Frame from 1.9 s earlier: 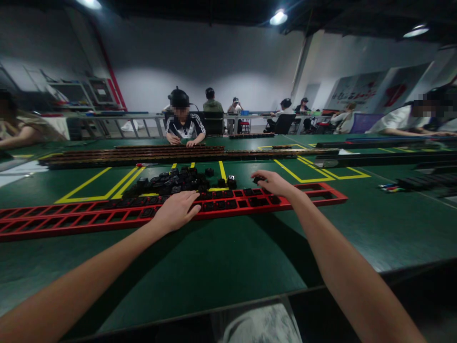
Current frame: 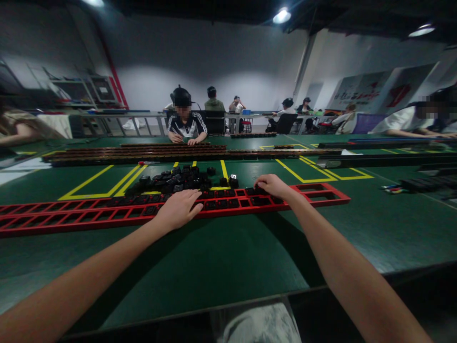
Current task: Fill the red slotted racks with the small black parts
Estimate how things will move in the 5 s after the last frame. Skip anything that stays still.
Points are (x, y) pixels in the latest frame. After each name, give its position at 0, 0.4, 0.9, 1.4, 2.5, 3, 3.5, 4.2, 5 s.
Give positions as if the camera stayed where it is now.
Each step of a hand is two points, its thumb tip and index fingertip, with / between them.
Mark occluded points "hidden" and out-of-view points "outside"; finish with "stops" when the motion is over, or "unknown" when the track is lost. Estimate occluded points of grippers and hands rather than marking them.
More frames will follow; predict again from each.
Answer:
small black plastic part: (234, 183) (234, 183) (234, 183) (234, 183) (234, 183) (252, 176) (254, 177) (252, 178) (266, 170)
right hand: (259, 184)/(254, 188) (260, 184)/(255, 189) (258, 184)/(254, 185) (258, 187)/(253, 189) (238, 188)/(235, 188) (248, 180)/(247, 174) (252, 180)/(249, 173) (251, 183)/(246, 175) (262, 173)/(262, 166)

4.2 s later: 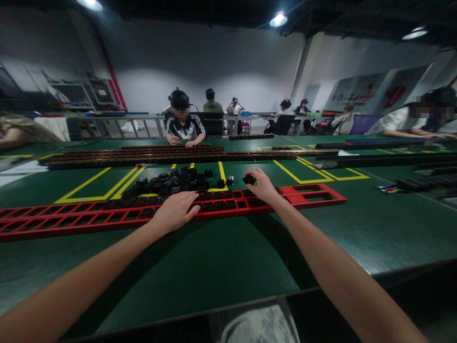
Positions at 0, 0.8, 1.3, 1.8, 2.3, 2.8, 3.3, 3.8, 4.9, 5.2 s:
small black plastic part: (249, 179) (263, 171) (263, 179) (262, 197) (262, 198) (263, 201) (263, 201) (263, 201) (263, 201) hidden
right hand: (249, 184)/(243, 176) (259, 174)/(259, 167) (262, 184)/(259, 179) (265, 202)/(254, 195) (267, 204)/(255, 196) (263, 196)/(261, 194) (260, 192)/(261, 192) (263, 184)/(262, 185) (254, 188)/(253, 191) (250, 190)/(249, 193)

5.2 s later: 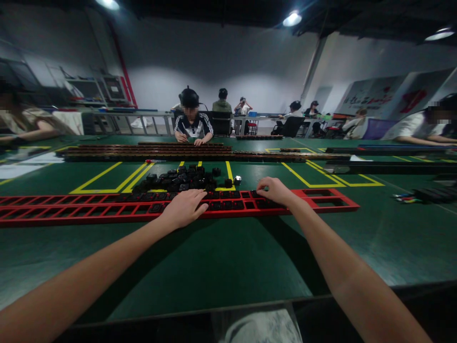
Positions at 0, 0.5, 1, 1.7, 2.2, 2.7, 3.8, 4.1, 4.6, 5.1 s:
small black part with white patch: (238, 180) (238, 180) (238, 180) (238, 180) (238, 180) (238, 180) (244, 186) (247, 185) (248, 179) (248, 186)
right hand: (257, 191)/(257, 193) (258, 189)/(258, 192) (256, 187)/(254, 188) (256, 188)/(256, 193) (256, 188)/(255, 193) (247, 182)/(245, 180) (245, 187)/(240, 184) (247, 188)/(245, 185) (248, 182)/(250, 181) (243, 190)/(241, 186)

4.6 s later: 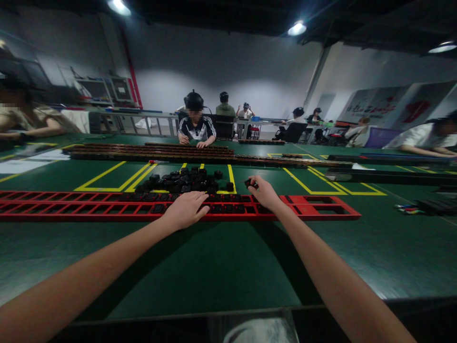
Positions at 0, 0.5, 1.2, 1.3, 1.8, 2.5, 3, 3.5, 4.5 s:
small black part with white patch: (250, 183) (250, 191) (251, 194) (251, 194) (251, 195) (250, 195) hidden hidden hidden
small black plastic part: (229, 187) (229, 187) (229, 187) (229, 187) (229, 187) (229, 187) (229, 187) (241, 190) (254, 191)
right hand: (250, 187)/(252, 185) (244, 194)/(242, 190) (247, 200)/(244, 192) (247, 200)/(244, 192) (247, 201)/(242, 193) (247, 198)/(241, 196) (241, 187)/(236, 181) (243, 180)/(240, 177) (253, 196)/(246, 191)

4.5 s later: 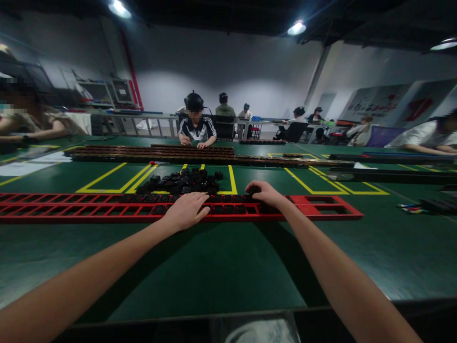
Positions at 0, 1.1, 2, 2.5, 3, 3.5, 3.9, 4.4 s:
right hand: (254, 196)/(246, 191) (245, 191)/(243, 191) (246, 204)/(242, 200) (248, 207)/(246, 205) (247, 206)/(246, 205) (251, 192)/(254, 200) stops

